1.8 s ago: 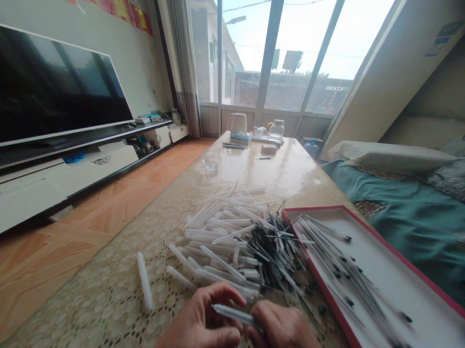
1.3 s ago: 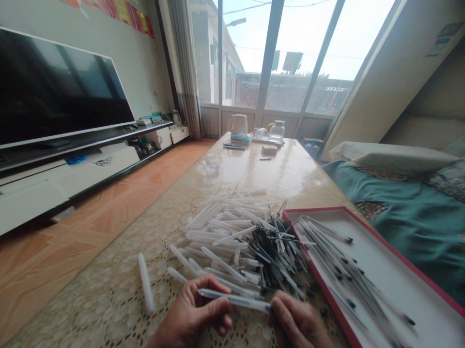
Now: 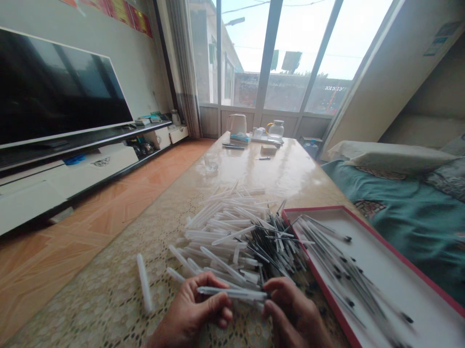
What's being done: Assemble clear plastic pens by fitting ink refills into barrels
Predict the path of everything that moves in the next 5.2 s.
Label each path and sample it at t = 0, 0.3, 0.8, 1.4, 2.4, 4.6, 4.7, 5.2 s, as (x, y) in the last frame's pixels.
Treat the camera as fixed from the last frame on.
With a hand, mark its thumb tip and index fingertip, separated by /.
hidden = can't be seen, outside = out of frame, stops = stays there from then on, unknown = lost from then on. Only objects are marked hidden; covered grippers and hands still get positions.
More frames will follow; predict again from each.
clear plastic pen barrel: (232, 293) (231, 293) (232, 293) (232, 291) (200, 260) hidden hidden hidden
clear plastic pen barrel: hidden hidden hidden hidden hidden (241, 330) (271, 302) (252, 299)
clear pen cap: hidden hidden hidden hidden hidden (223, 330) (202, 290) hidden
left hand: (232, 294)/(226, 292) (232, 293)/(226, 292) (232, 294)/(226, 293) (228, 290)/(224, 291) (199, 265)/(196, 262) (228, 323)/(219, 345) (212, 285)/(204, 319) (231, 305)/(232, 275)
right hand: (266, 299)/(263, 304) (267, 298)/(262, 302) (268, 297)/(266, 317) (276, 285)/(275, 288) (299, 269)/(293, 269) unknown

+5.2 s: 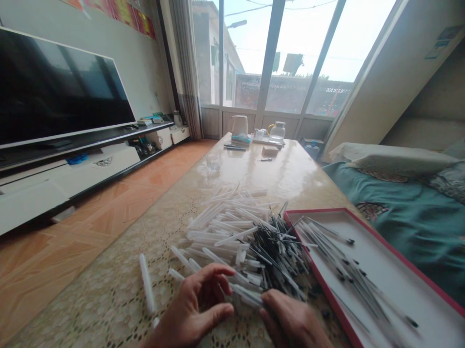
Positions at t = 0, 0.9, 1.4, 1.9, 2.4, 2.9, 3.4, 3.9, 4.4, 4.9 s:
clear plastic pen barrel: (254, 301) (235, 300) (233, 297) (232, 295) (233, 293) (232, 293) (232, 293) (232, 290) (226, 276) (230, 277)
left hand: (234, 305)/(235, 275) (232, 300)/(223, 299) (232, 296)/(223, 297) (231, 295)/(222, 297) (231, 292)/(222, 295) (231, 292)/(222, 295) (231, 291)/(222, 295) (231, 289)/(222, 291) (222, 277)/(216, 280) (223, 291)/(215, 253)
right hand: (263, 312)/(261, 317) (269, 297)/(275, 323) (268, 292)/(271, 323) (267, 293)/(269, 320) (264, 296)/(265, 310) (265, 295)/(265, 311) (267, 294)/(266, 313) (267, 292)/(272, 300) (308, 265)/(314, 276) (303, 257)/(300, 246)

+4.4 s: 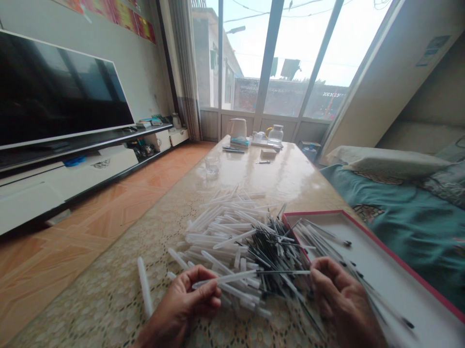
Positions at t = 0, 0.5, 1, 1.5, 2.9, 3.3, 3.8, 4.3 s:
clear plastic pen barrel: (225, 279) (229, 280) (241, 317) hidden hidden hidden hidden hidden
clear plastic pen barrel: hidden hidden hidden hidden hidden (263, 280) (265, 291) (267, 302)
left hand: (220, 280)/(215, 283) (221, 294)/(214, 256) unknown
right hand: (306, 267)/(312, 279) (301, 260)/(298, 249) (302, 278)/(298, 263) (248, 341)/(256, 341) (325, 233)/(323, 234) (288, 298)/(285, 304) unknown

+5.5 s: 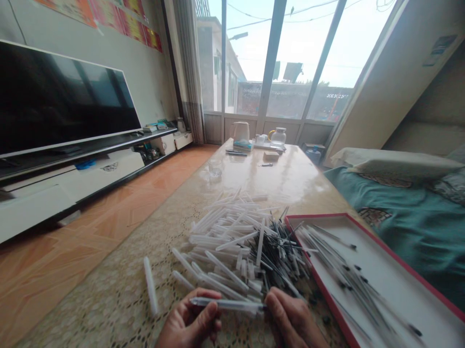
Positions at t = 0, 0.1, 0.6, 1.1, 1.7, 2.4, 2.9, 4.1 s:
clear plastic pen barrel: (227, 304) (226, 298) (231, 292) (225, 291) (231, 275) (235, 283) (233, 281) (232, 277)
left hand: (219, 302)/(217, 298) (218, 298)/(215, 295) (226, 288)/(223, 287) (219, 292)/(217, 287) (231, 271)/(226, 279) (233, 277)/(229, 283) (231, 276)/(228, 280) (229, 275)/(225, 276)
right hand: (268, 296)/(274, 327) (268, 297)/(274, 326) (264, 299)/(265, 317) (259, 290)/(262, 312) (265, 279)/(264, 282) (262, 288)/(262, 302) (264, 287)/(263, 290) (283, 278)/(280, 254)

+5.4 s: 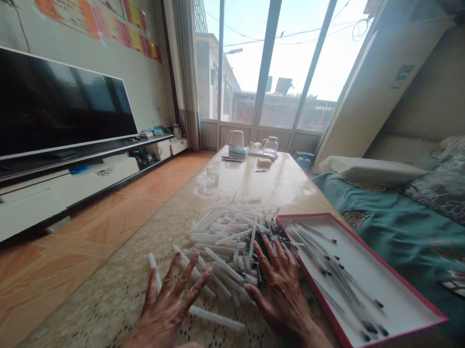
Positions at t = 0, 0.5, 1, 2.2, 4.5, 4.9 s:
clear plastic pen barrel: hidden hidden hidden hidden (239, 324) (251, 293)
clear plastic pen barrel: (155, 273) (186, 256) (187, 247) stops
pile of clear barrels and caps: (222, 244) (222, 239) (219, 233) (223, 233) (222, 241) (222, 241)
clear pen cap: hidden hidden hidden hidden (226, 320) (216, 274)
left hand: (198, 341)/(213, 277) (226, 311)/(231, 252) (240, 284)/(241, 239) (209, 212)/(210, 206) (218, 303)/(212, 327) (213, 272)/(216, 256)
right hand: (248, 283)/(255, 244) (239, 300)/(234, 257) (242, 283)/(237, 249) (226, 282)/(223, 256) (256, 318)/(265, 332) (258, 301)/(252, 305)

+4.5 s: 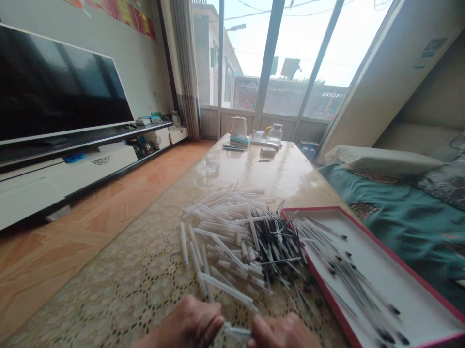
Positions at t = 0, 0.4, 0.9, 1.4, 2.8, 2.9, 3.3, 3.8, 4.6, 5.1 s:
clear plastic pen barrel: (240, 333) (253, 295) (230, 314) (222, 302) (220, 298) (220, 298) (220, 298) (220, 297) (219, 292) (201, 271)
clear pen cap: (225, 330) (214, 275) hidden hidden hidden hidden hidden hidden hidden hidden
left hand: (215, 312)/(209, 335) (211, 273)/(214, 254) (231, 317)/(224, 315) (217, 300)/(212, 303) (216, 297)/(210, 301) (216, 296)/(210, 301) (216, 295)/(210, 300) (216, 295)/(210, 300) (213, 291)/(208, 296) (196, 277)/(190, 272)
right hand: (259, 327)/(268, 337) (261, 305)/(254, 308) (244, 326)/(242, 323) (260, 301)/(263, 325) (256, 304)/(254, 313) (258, 303)/(256, 322) (257, 304)/(254, 317) (255, 306)/(250, 301) (265, 284)/(261, 281) (289, 274)/(291, 284)

